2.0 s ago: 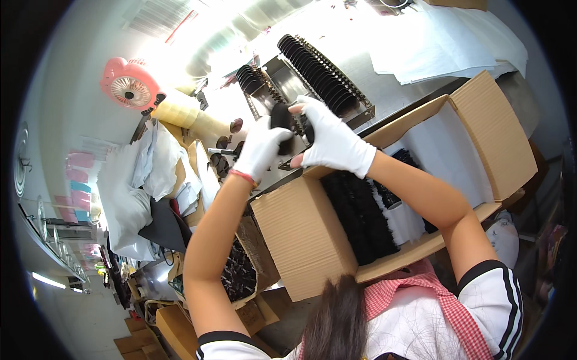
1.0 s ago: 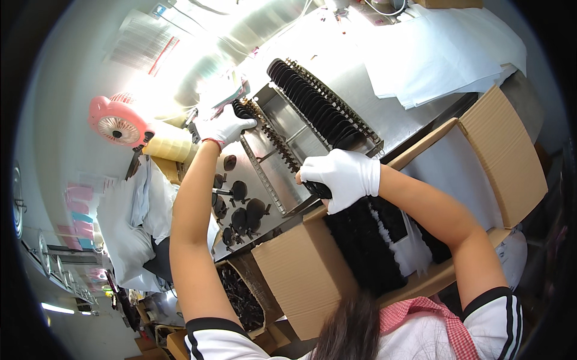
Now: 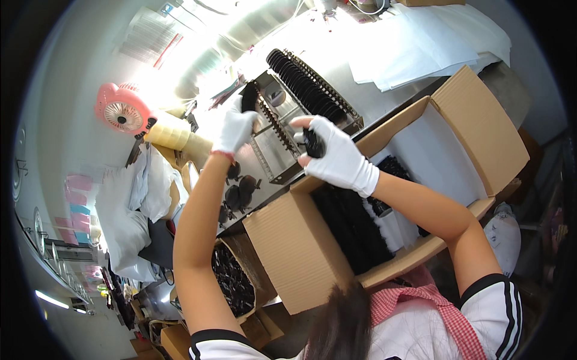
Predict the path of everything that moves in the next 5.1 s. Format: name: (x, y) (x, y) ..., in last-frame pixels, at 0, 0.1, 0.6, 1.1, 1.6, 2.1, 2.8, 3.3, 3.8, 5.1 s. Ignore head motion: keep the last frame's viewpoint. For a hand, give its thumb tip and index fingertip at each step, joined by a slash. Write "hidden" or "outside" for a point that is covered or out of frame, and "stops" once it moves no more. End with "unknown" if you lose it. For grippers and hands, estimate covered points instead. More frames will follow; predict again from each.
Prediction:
stack of dark lenses: (313, 142) (321, 141) (354, 220) (380, 257) (385, 216) (388, 213) stops
stack of dark lenses: hidden hidden hidden hidden hidden hidden (320, 103) (306, 95) (320, 138) (305, 122)
left hand: (254, 114)/(255, 106) (281, 138)/(282, 128) (339, 200)/(350, 180) (388, 268)/(391, 247) (378, 236)/(373, 199) (385, 222)/(376, 190) (337, 114)/(304, 106) (312, 112)/(301, 108) (312, 144)/(304, 140) (300, 115)/(298, 122)
right hand: (303, 159)/(295, 124) (302, 168)/(307, 115) (350, 231)/(335, 194) (384, 258)/(379, 251) (392, 223)/(385, 206) (394, 221)/(389, 203) (321, 184)/(308, 156) (326, 182)/(313, 160) (313, 155)/(307, 120) (295, 142)/(299, 94)

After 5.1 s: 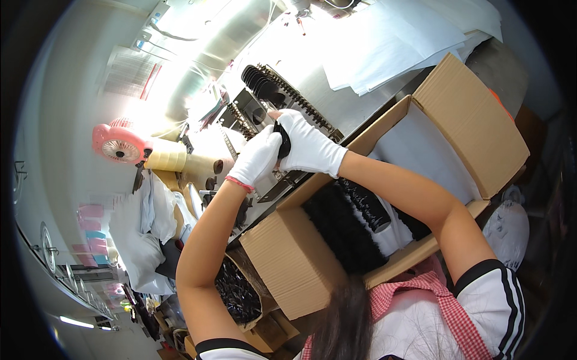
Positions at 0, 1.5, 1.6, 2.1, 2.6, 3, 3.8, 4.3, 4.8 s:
stack of dark lenses: (282, 141) (285, 129) (283, 130) (282, 137) (285, 132) (317, 208) (383, 230) (387, 219) (385, 231)
thin metal rod: hidden hidden hidden hidden hidden (286, 121) (286, 121) (286, 121) (270, 101)
left hand: (276, 135)/(278, 140) (265, 119)/(268, 96) (253, 91)/(242, 69) (264, 76)/(254, 56) (266, 113)/(264, 114) (332, 201)/(317, 184) (383, 246)/(370, 211) (385, 221)/(380, 200) (327, 201)/(297, 190)
right hand: (272, 165)/(271, 115) (281, 141)/(276, 113) (282, 142)/(280, 115) (282, 148)/(276, 128) (274, 147)/(279, 112) (320, 226)/(305, 188) (396, 233)/(386, 219) (355, 190)/(345, 179) (302, 156)/(304, 139)

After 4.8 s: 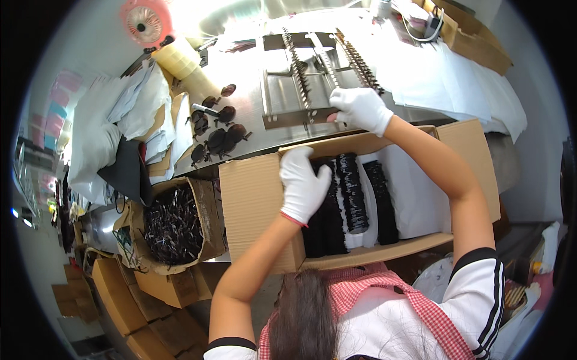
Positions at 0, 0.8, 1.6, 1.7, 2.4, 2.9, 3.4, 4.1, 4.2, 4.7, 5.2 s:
metal lens rack: (311, 76) (179, 142) (152, 211) (152, 214) (219, 187) (352, 197) outside hidden hidden hidden hidden
thin metal rod: (324, 61) (194, 89) (157, 175) (185, 159) (526, 149) hidden hidden hidden hidden hidden hidden
left hand: (326, 169)/(306, 146) (167, 164)/(133, 129) (147, 228)/(127, 202) (145, 231)/(127, 205) (195, 205)/(179, 155) (322, 207)/(359, 149) (344, 359)/outside (330, 339)/(339, 346) (328, 344)/(333, 348) (311, 348)/(309, 346) (303, 345)/(314, 348)
right hand: (329, 119)/(339, 106) (269, 160)/(279, 169) (178, 163)/(178, 169) (211, 147)/(201, 147) (563, 176)/(558, 167) (494, 184)/(498, 172) outside unknown

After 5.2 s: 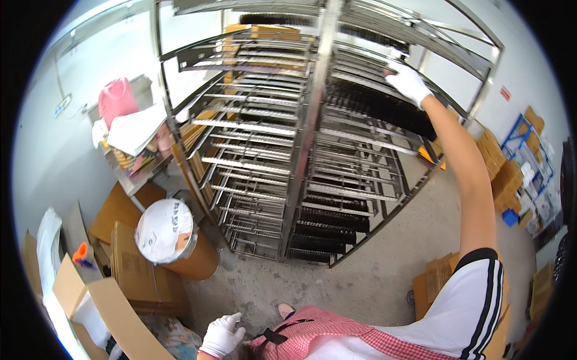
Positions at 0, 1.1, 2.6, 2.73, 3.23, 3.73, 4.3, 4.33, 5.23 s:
metal rack full of dark lenses: (380, 103) (394, 224) hidden hidden hidden hidden hidden hidden hidden
left hand: (243, 330)/(239, 318) (161, 334)/(158, 323) unknown
right hand: (389, 77)/(390, 74) (466, 213)/(463, 201) unknown

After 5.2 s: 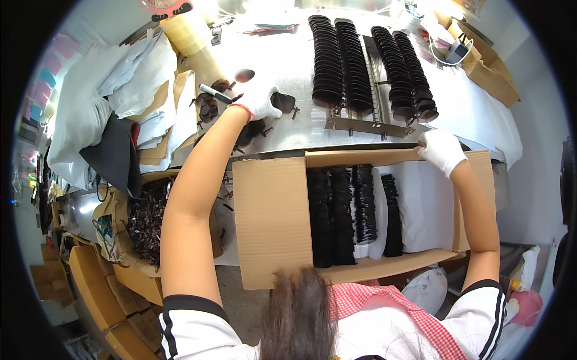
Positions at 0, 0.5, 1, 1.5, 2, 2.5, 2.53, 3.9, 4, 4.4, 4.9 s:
dark sunglass lens: (283, 103) (276, 103) (275, 173) (276, 200) (277, 225) (372, 245) (373, 244) hidden hidden hidden hidden
stack of dark lenses: hidden hidden hidden hidden hidden hidden hidden (406, 113) (407, 114) (412, 117) (381, 154)
left hand: (278, 116)/(276, 93) (271, 110)/(270, 103) (272, 165)/(263, 162) (263, 193)/(272, 203) (276, 227)/(274, 218) (360, 250)/(360, 233) (359, 252)/(361, 230) (366, 129)/(365, 128) (366, 129)/(364, 129) (376, 137)/(374, 126) (390, 143)/(389, 134)
right hand: (414, 148)/(417, 143) (285, 111)/(299, 100) (278, 163)/(282, 158) (272, 183)/(273, 177) (280, 225)/(283, 216) (375, 244)/(375, 238) (375, 245)/(375, 238) (400, 120)/(403, 98) (402, 118)/(413, 99) (413, 116)/(414, 100) (416, 102)/(427, 87)

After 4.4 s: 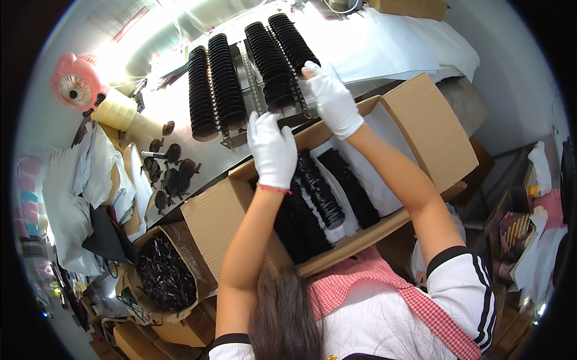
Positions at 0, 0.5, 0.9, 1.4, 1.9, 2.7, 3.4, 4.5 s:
stack of dark lenses: (308, 88) (291, 140) (290, 127) (281, 126) (280, 129) (291, 127) (253, 149) (294, 142)
left hand: (286, 126)/(278, 118) (295, 126)/(291, 118) (291, 128)/(291, 119) (287, 120)/(290, 110) (293, 125)/(285, 120) (290, 135)/(294, 118) (254, 138)/(249, 145) (304, 135)/(298, 128)
right hand: (310, 86)/(301, 72) (312, 70)/(320, 49) (296, 82)/(287, 61) (306, 68)/(294, 51) (298, 54)/(301, 40) (288, 51)/(280, 41) (307, 103)/(282, 90) (299, 44)/(300, 28)

